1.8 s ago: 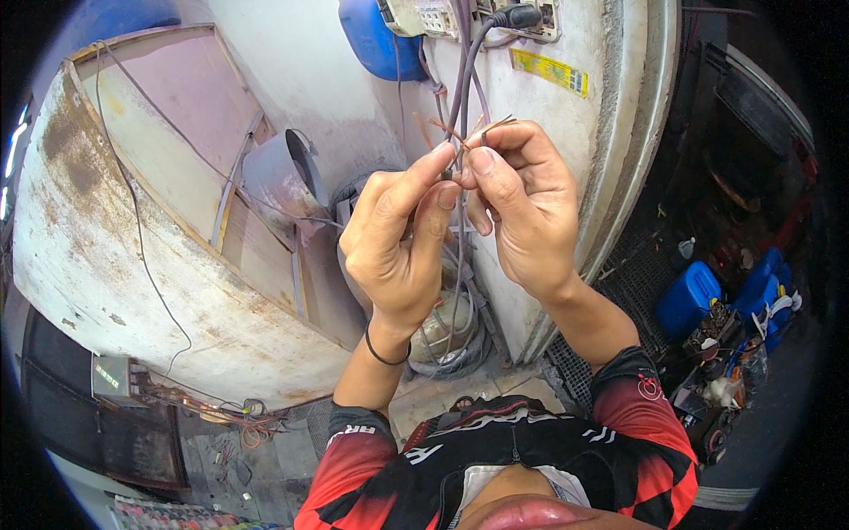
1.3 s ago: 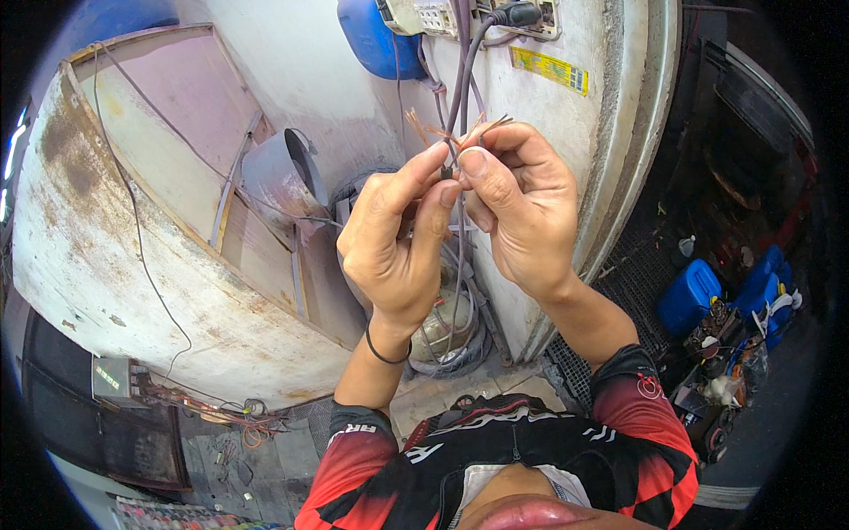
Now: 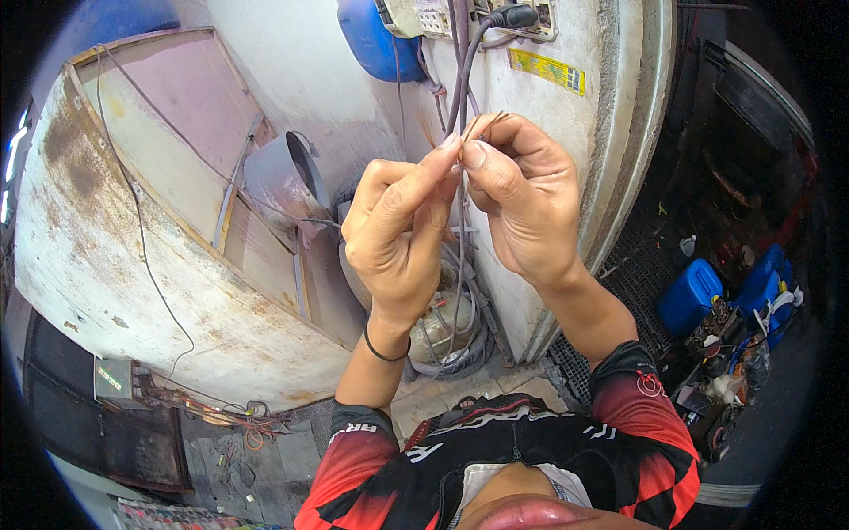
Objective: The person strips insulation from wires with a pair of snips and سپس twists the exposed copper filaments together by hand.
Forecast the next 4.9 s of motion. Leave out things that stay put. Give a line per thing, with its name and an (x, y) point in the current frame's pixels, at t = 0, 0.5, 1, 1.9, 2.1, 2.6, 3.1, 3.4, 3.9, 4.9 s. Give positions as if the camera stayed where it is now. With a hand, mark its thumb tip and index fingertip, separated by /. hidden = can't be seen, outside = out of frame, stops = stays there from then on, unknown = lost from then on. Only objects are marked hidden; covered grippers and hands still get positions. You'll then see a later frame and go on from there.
short grey cord with plug: hidden (432, 250) (435, 246) (433, 241) (440, 242) (430, 244) (432, 243) (416, 242) (403, 267) (379, 195)
long purple-grey cable with stripped copper ends: (480, 132) (472, 123) (471, 126) (466, 123) (467, 125) (469, 119) (457, 126) (445, 128) (450, 133) (456, 179)
left hand: (442, 182)/(441, 143) (413, 172)/(433, 144) (423, 171)/(436, 141) (429, 179)/(389, 134) (438, 179)/(407, 135) (432, 181)/(402, 136) (421, 175)/(411, 140) (407, 167)/(406, 136) (396, 160)/(385, 142) (433, 197)/(419, 190)
right hand: (477, 147)/(463, 143) (480, 143)/(458, 135) (477, 146)/(458, 133) (471, 146)/(453, 134) (466, 147)/(452, 134) (466, 143)/(451, 128) (475, 140)/(447, 131) (467, 143)/(437, 140) (465, 139)/(469, 117) (468, 190)/(473, 172)

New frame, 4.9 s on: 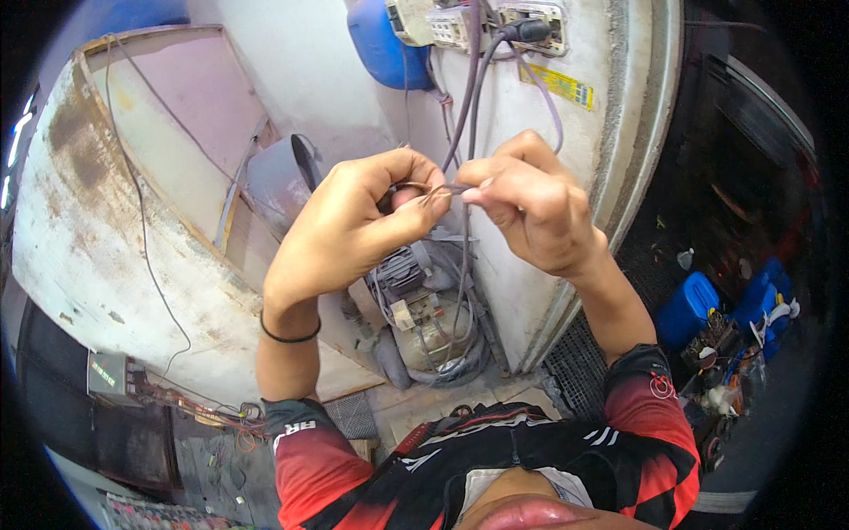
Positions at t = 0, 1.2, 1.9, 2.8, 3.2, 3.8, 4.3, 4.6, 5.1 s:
short grey cord with plug: (387, 203) hidden (416, 216) (398, 281) (391, 305) (415, 241) (431, 252) (450, 233) (453, 237)
long purple-grey cable with stripped copper ends: (464, 189) (527, 180) (513, 196) (506, 218) (475, 210) (494, 177) (477, 201) (479, 199) (486, 189)
left hand: (440, 206)/(427, 199) (469, 204)/(464, 164) (457, 209)/(448, 165) (446, 231)/(452, 214) (438, 212)/(438, 216) (372, 177)/(417, 152) (387, 172)/(396, 147) (405, 158)/(414, 138) (405, 174)/(399, 167)
right hand: (475, 200)/(481, 183) (500, 182)/(498, 173) (497, 198)/(499, 184) (487, 220)/(490, 208) (475, 209)/(481, 203) (485, 197)/(503, 174) (468, 219)/(467, 214) (469, 212)/(472, 207) (470, 200)/(490, 185)

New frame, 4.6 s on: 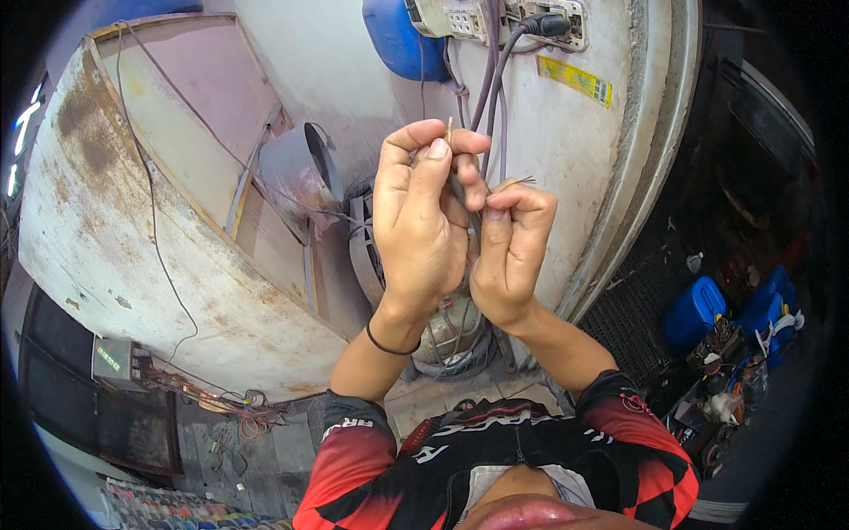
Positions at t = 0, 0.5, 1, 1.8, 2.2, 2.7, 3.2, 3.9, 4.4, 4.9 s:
short grey cord with plug: (472, 223) (476, 226) (458, 227) (476, 230) (484, 232) (487, 231) (456, 247) (463, 263) (457, 259) (446, 256)
long purple-grey cable with stripped copper ends: (501, 189) (510, 180) (498, 157) (501, 160) (509, 160) (514, 162) (500, 177) (493, 170) (495, 173) (514, 178)
left hand: (430, 144)/(439, 125) (430, 161)/(423, 153) (446, 169)/(424, 148) (462, 169)/(459, 155) (475, 174)/(472, 162) (479, 179)/(477, 168) (455, 178)/(455, 174) (469, 202)/(455, 191) (469, 216)/(473, 193) (471, 216)/(476, 192)
right hand: (491, 202)/(494, 197) (493, 190)/(513, 176) (492, 171)/(494, 156) (484, 174)/(492, 166) (492, 171)/(500, 169) (495, 173)/(497, 173) (473, 188)/(478, 185) (497, 189)/(496, 189) (497, 187)/(495, 185) (487, 199)/(502, 197)

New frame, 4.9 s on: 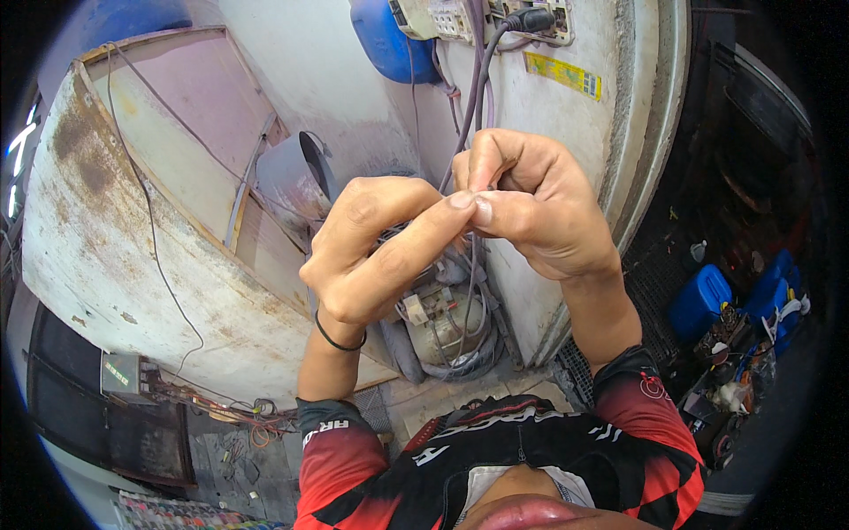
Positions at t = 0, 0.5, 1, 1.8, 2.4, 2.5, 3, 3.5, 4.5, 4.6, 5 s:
short grey cord with plug: (431, 265) (419, 263) (419, 251) (413, 264) (401, 255) (396, 252) (403, 261) (398, 260) (383, 279) (376, 293) (359, 312)
long purple-grey cable with stripped copper ends: (496, 183) (489, 186) (469, 172) (470, 173) (457, 154) (473, 142) (472, 169) (465, 193) (475, 205) (475, 199) (470, 196)
left hand: (457, 222)/(457, 199) (435, 206)/(422, 180) (420, 188)/(410, 172) (421, 199)/(399, 182) (397, 198)/(369, 179) (383, 197)/(357, 180) (386, 202)/(369, 188) (401, 196)/(393, 192) (425, 228)/(419, 219) (423, 231)/(414, 222) (421, 228)/(410, 223)
right hand: (469, 206)/(486, 202) (464, 211)/(455, 190) (450, 189)/(444, 155) (432, 198)/(423, 175) (452, 170)/(437, 147) (460, 156)/(448, 143) (420, 207)/(401, 178) (445, 201)/(445, 186) (459, 218)/(457, 203) (456, 215)/(453, 198) (455, 217)/(440, 200)

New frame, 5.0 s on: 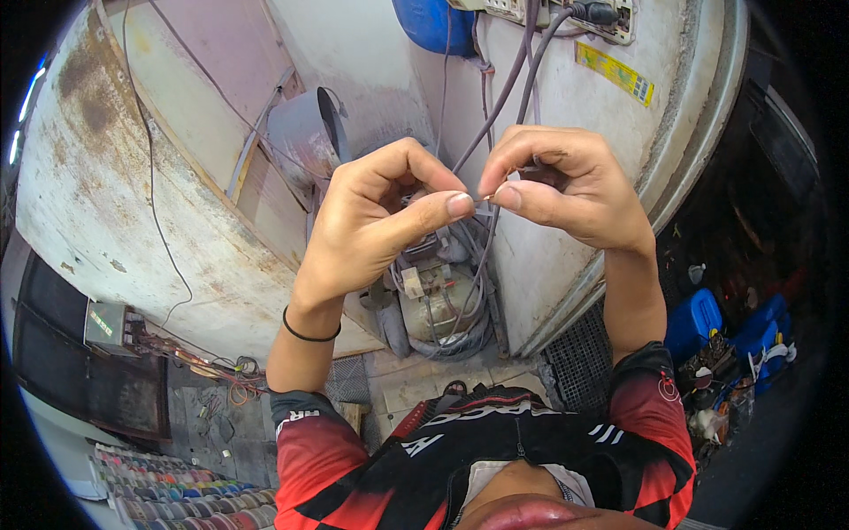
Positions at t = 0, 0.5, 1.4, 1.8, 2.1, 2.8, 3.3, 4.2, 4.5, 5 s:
short grey cord with plug: (378, 285) (414, 260) (459, 213) (451, 252) (439, 221) (362, 284) (360, 281) (371, 272) (367, 268) (359, 264)
long purple-grey cable with stripped copper ends: (520, 175) (516, 156) (522, 157) (526, 156) (523, 158) (548, 163) (556, 179) (578, 166) (574, 149) (550, 149)
left hand: (461, 200)/(449, 193) (463, 177)/(458, 173) (490, 146)/(493, 152) (494, 147)/(499, 150) (480, 143)/(483, 148) (469, 170)/(461, 177) (479, 177)/(467, 187) (483, 171)/(471, 181) (472, 161)/(459, 170) (465, 155)/(453, 165)
right hand: (501, 195)/(485, 173) (512, 162)/(490, 169) (538, 141)/(521, 133) (544, 147)/(533, 136) (543, 143)/(516, 126) (503, 204)/(492, 163) (507, 207)/(505, 182) (510, 199)/(514, 175) (524, 198)/(516, 135) (545, 154)/(535, 144)

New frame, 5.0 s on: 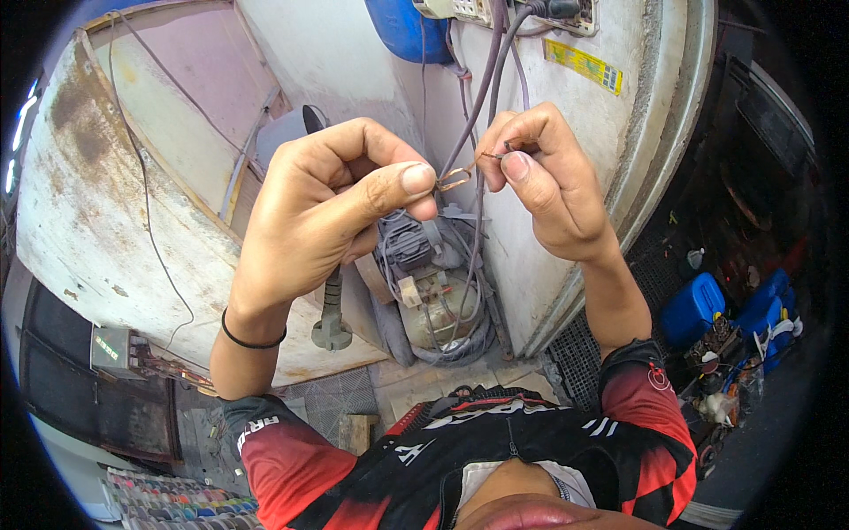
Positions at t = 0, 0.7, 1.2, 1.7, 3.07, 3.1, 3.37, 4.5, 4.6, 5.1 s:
short grey cord with plug: (333, 276) (331, 278) (335, 280) (338, 278) (367, 282) (367, 282) (370, 285) (381, 193) (383, 189) (383, 201)
long purple-grey cable with stripped copper ends: (512, 150) (506, 165) (503, 176) (505, 175) (523, 162) (522, 162) (523, 163) (513, 151) (514, 151) (514, 159)
left hand: (423, 165)/(414, 175) (421, 167)/(413, 177) (426, 170)/(417, 180) (430, 170)/(425, 179) (457, 173)/(455, 163) (458, 175)/(454, 163) (460, 180)/(454, 158) (439, 187)/(459, 160) (437, 182)/(457, 157) (426, 194)/(454, 159)
right hand: (507, 155)/(497, 146) (489, 175)/(483, 163) (490, 184)/(468, 170) (467, 204)/(456, 171) (487, 174)/(478, 148) (486, 174)/(478, 148) (482, 178)/(478, 151) (461, 190)/(489, 153) (468, 184)/(493, 153) (453, 223)/(494, 157)

